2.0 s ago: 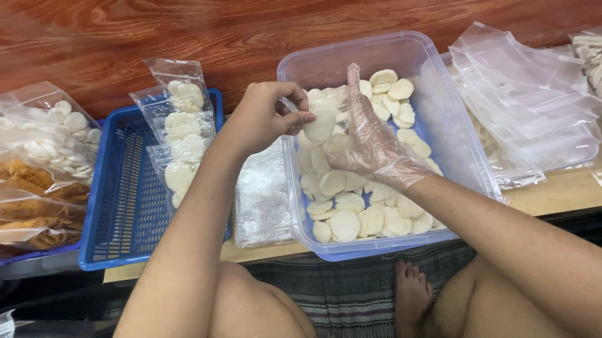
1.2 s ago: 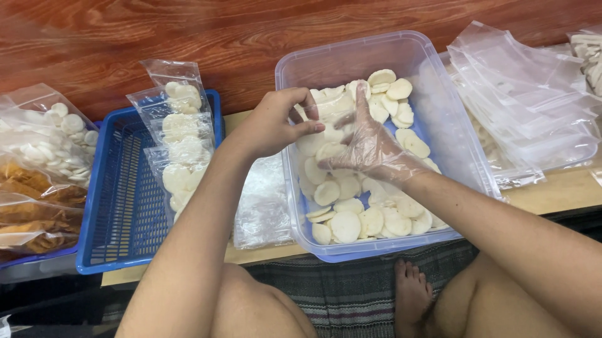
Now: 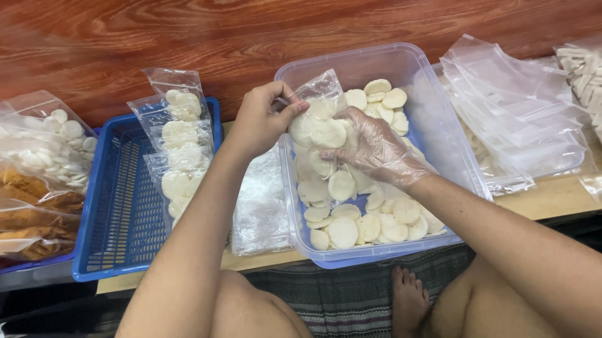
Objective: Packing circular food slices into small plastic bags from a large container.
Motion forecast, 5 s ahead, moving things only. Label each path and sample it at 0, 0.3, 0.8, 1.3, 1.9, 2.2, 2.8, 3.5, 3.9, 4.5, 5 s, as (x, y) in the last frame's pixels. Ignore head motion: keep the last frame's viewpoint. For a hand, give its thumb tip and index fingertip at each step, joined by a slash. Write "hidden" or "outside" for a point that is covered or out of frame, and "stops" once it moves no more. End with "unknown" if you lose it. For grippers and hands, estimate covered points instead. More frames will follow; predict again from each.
small clear zip bag of white round slices: (325, 137) (332, 145) (336, 148) (333, 145) (335, 146) (335, 148) (333, 153) (332, 153) (335, 155) (337, 154) (338, 159)
left hand: (303, 106)/(298, 110) (317, 118)/(312, 119) (317, 118)/(314, 120) (312, 113)/(309, 115) (316, 116)/(311, 120) (315, 120)/(310, 121) (318, 152)/(315, 124) (315, 150)/(320, 122) (319, 148)/(321, 123) (321, 141)/(327, 120) (318, 137)/(319, 133)
right hand: (321, 159)/(333, 122) (325, 158)/(339, 106) (329, 171)/(341, 124) (330, 167)/(332, 127) (337, 160)/(340, 132) (335, 164)/(339, 125) (326, 164)/(334, 140) (331, 160)/(332, 134) (331, 166)/(330, 136) (334, 140)/(335, 131) (330, 132)/(328, 79)

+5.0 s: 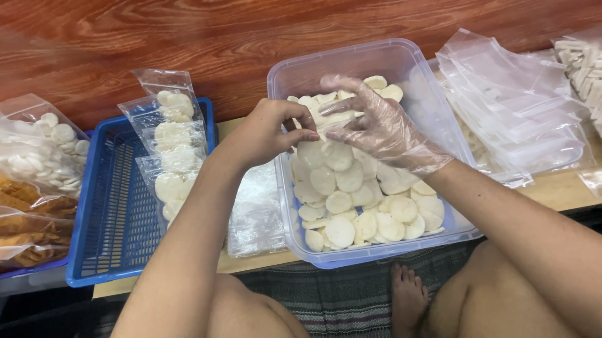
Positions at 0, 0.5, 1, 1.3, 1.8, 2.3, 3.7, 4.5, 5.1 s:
small clear zip bag of white round slices: (334, 160) (342, 164) (343, 166) (343, 167) (341, 165) (344, 160) (350, 164) stops
left hand: (313, 137)/(314, 133) (326, 154)/(329, 131) (326, 152)/(327, 132) (324, 146)/(326, 135) (323, 138)/(324, 135) (321, 132)/(323, 119) (333, 135)/(335, 136) (322, 129)/(323, 127) (333, 136)/(337, 111)
right hand: (325, 133)/(322, 78) (349, 144)/(351, 139) (350, 147)/(350, 142) (349, 146)/(347, 142) (352, 140)/(349, 132) (356, 132)/(352, 125) (356, 134)/(350, 131) (378, 128)/(373, 128) (370, 140)/(364, 131)

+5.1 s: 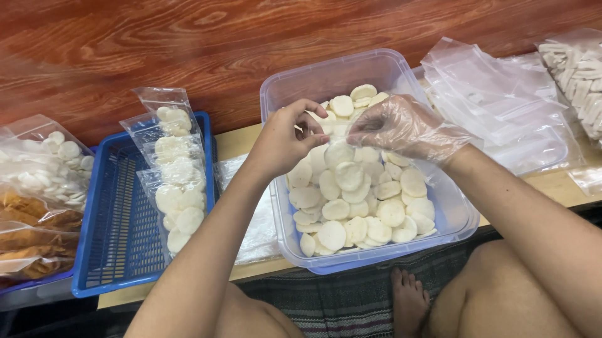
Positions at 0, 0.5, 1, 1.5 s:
small clear zip bag of white round slices: (342, 169) (341, 170) (335, 158) (326, 136)
left hand: (322, 142)/(324, 119) (330, 148)/(329, 138) (343, 158)/(337, 129) (330, 149)/(318, 125)
right hand: (356, 145)/(351, 137) (351, 143)/(345, 137) (352, 127)/(343, 120) (341, 131)/(339, 101)

